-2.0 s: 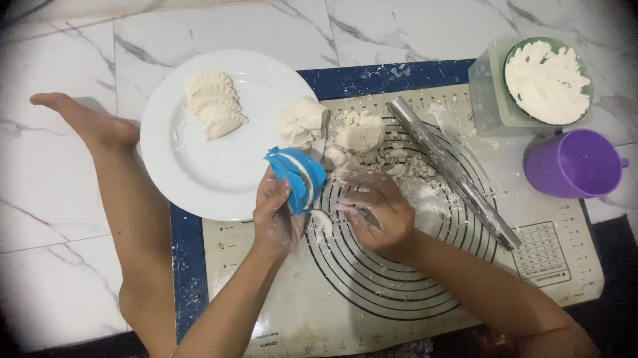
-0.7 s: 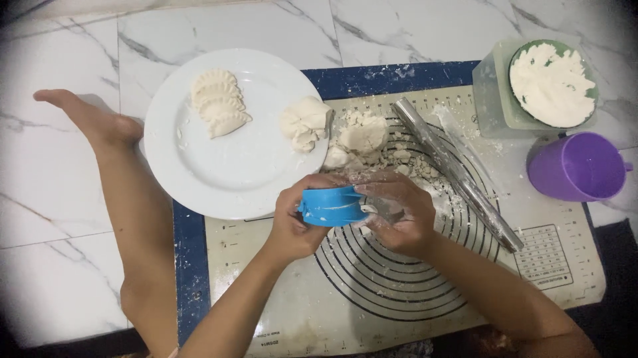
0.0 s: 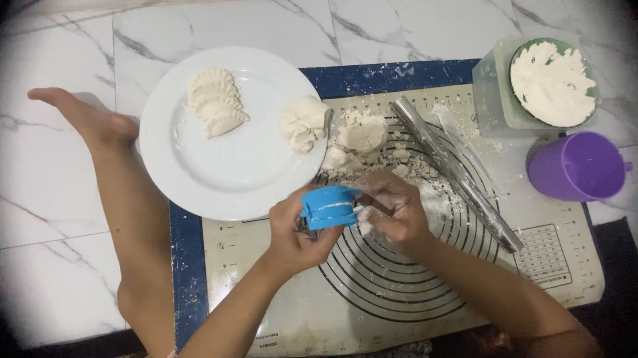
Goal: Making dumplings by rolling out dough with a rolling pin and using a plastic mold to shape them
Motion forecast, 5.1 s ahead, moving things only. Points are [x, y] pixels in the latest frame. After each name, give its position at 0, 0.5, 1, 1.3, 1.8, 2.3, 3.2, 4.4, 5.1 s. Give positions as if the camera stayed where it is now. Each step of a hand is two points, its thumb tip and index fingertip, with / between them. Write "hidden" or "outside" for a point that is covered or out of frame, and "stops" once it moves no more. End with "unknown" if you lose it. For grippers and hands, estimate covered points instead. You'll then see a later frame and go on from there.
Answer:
blue plastic dumpling mold: [330, 207] [371, 219] [382, 223] [381, 227] [381, 228] [361, 203] [330, 199] [318, 199] [291, 182]
clear plastic knife: [458, 137] [458, 137] [458, 137] [458, 137] [458, 137] [458, 137] [448, 123] [342, 195] [337, 199]
left hand: [345, 210]/[335, 209] [379, 222]/[370, 215] [381, 227]/[375, 218] [383, 228]/[374, 225] [376, 228]/[372, 226] [371, 217]/[362, 207] [327, 206]/[323, 184] [326, 201]/[325, 188] [283, 181]/[282, 172]
right hand: [361, 210]/[362, 192] [408, 182]/[380, 189] [405, 192]/[405, 182] [394, 191]/[383, 198] [401, 183]/[379, 199] [410, 155]/[388, 175] [464, 148]/[468, 140] [368, 196]/[359, 188] [359, 205]/[350, 197]

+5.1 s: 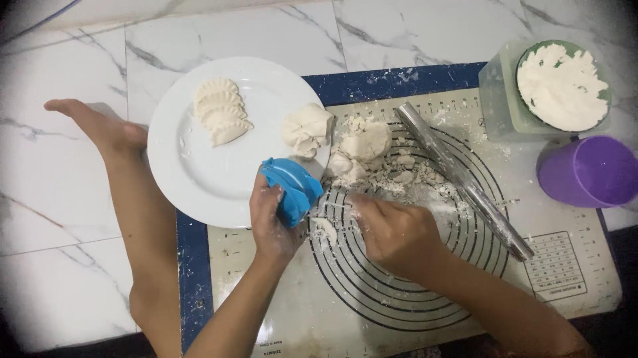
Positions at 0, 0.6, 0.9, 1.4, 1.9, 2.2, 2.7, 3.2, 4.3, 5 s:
blue plastic dumpling mold: [292, 190] [300, 186] [291, 184] [300, 193] [329, 206] [330, 209] [343, 193] [347, 189] [345, 192] [389, 231]
clear plastic knife: [339, 206] [335, 207] [333, 210] [350, 199] [412, 206] [412, 206] hidden hidden hidden hidden
dumpling dough piece: hidden hidden hidden hidden hidden [334, 214] [345, 198] [350, 192] hidden hidden
left hand: [284, 189]/[283, 180] [298, 181]/[296, 176] [285, 180]/[281, 176] [298, 205]/[301, 175] [343, 230]/[336, 185] [334, 240]/[333, 186] [313, 221]/[333, 164] [342, 205]/[340, 171] [351, 207]/[338, 194] [381, 237]/[372, 230]
right hand: [361, 212]/[352, 204] [355, 214]/[348, 206] [354, 216]/[345, 209] [357, 202]/[357, 178] [348, 222]/[345, 229] [356, 219]/[349, 230] [379, 202]/[363, 205] [382, 191]/[373, 180] [378, 195]/[356, 165] [436, 203]/[395, 200]

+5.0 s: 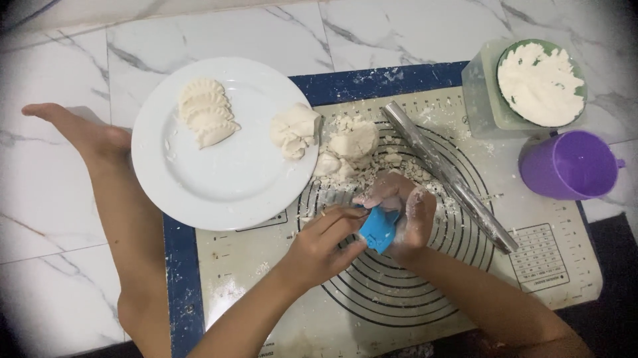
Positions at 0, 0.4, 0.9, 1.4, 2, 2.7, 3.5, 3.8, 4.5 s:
blue plastic dumpling mold: [378, 229] [377, 235] [375, 230] [333, 190] [321, 195] [338, 181] [339, 187] [339, 189] [347, 185]
dumpling dough piece: hidden hidden hidden hidden [329, 199] [342, 184] [344, 191] [345, 192] [351, 189]
left hand: [370, 235]/[362, 228] [370, 239]/[360, 239] [368, 234]/[358, 238] [331, 205]/[330, 183] [334, 218]/[326, 163] [322, 200]/[329, 170] [330, 198]/[333, 180] [328, 199]/[334, 184] [324, 197]/[337, 181]
right hand: [423, 200]/[384, 197] [369, 205]/[378, 207] [389, 191]/[366, 210] [372, 180]/[353, 175] [349, 207]/[345, 190] [361, 181]/[362, 164] [363, 183]/[367, 171] [367, 179]/[368, 167] [376, 166]/[373, 158]

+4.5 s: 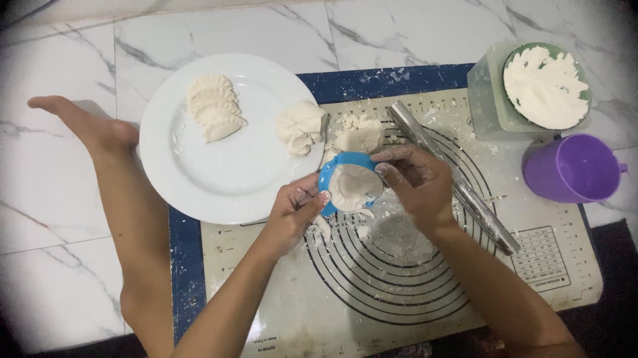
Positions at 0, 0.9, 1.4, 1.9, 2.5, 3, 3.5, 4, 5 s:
blue plastic dumpling mold: [350, 183] [353, 184] [351, 186] [351, 184] [337, 209] [288, 183] [288, 186] [295, 193] [308, 197]
clear plastic knife: hidden hidden hidden hidden hidden [353, 199] [360, 171] [339, 191] [340, 187]
dumpling dough piece: [354, 187] [356, 187] [353, 187] [353, 185] [341, 212] [291, 184] [293, 187] [307, 194] [320, 198]
left hand: [327, 194]/[340, 179] [322, 194]/[336, 169] [321, 190]/[337, 168] [318, 188]/[336, 170] [301, 171]/[346, 173] [236, 174]/[281, 146] [232, 191]/[276, 147] [296, 221]/[297, 164] [314, 217]/[311, 161]
right hand: [379, 164]/[376, 156] [384, 154]/[376, 154] [382, 161]/[373, 161] [383, 162]/[373, 158] [365, 176]/[362, 166] [377, 200]/[378, 186] [375, 193]/[372, 178] [364, 212]/[351, 192] [351, 211]/[351, 192]

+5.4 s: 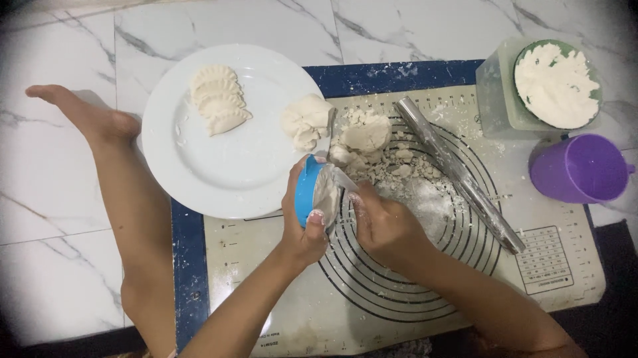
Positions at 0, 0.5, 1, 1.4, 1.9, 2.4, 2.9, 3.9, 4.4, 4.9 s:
blue plastic dumpling mold: [314, 193] [315, 196] [318, 198] [324, 202] [325, 198] [328, 202] [326, 209] [338, 231] [332, 213] [321, 190]
clear plastic knife: [346, 181] [347, 181] [351, 182] [356, 183] [355, 182] [353, 183] [351, 187] [346, 209] [346, 192] [357, 180]
dumpling dough piece: [326, 194] [327, 198] [330, 201] [336, 205] [328, 198] [330, 203] [331, 210] [347, 235] [347, 218] [326, 201]
left hand: [317, 211]/[319, 154] [313, 214]/[317, 154] [318, 203]/[329, 160] [320, 202]/[338, 161] [291, 180]/[331, 147] [299, 183]/[339, 158] [303, 182]/[337, 166] [348, 187]/[353, 199] [314, 181]/[332, 176] [294, 180]/[343, 150]
right hand: [359, 204]/[357, 186] [362, 200]/[357, 184] [370, 192]/[367, 185] [374, 186]/[373, 183] [369, 190]/[369, 182] [367, 191]/[368, 188] [364, 192]/[359, 189] [376, 202]/[356, 190] [372, 186]/[358, 183] [374, 181]/[363, 174]

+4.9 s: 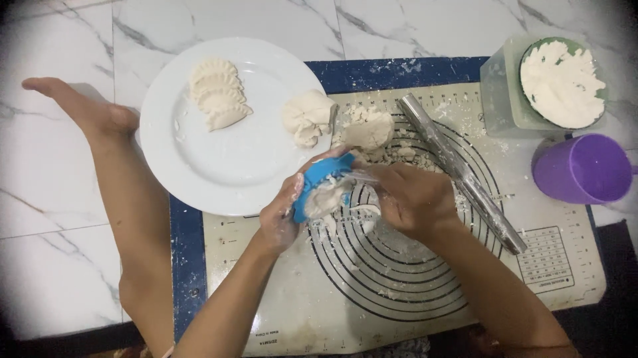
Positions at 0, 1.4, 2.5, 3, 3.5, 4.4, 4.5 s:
clear plastic knife: [359, 177] [349, 199] [359, 180] [358, 179] [360, 181] [350, 185] [352, 188]
dumpling dough piece: [328, 198] [336, 198] [365, 216] stops
left hand: [296, 175]/[346, 146] [335, 189]/[350, 158] [277, 175]/[318, 137] [295, 180]/[333, 147] [308, 188]/[338, 153] [319, 185]/[342, 155] [316, 185]/[340, 154]
right hand: [376, 178]/[365, 171] [363, 195]/[340, 189] [372, 186]/[358, 210] [373, 185]/[361, 178] [374, 184]/[362, 181] [370, 185]/[356, 180] [370, 186]/[351, 179]

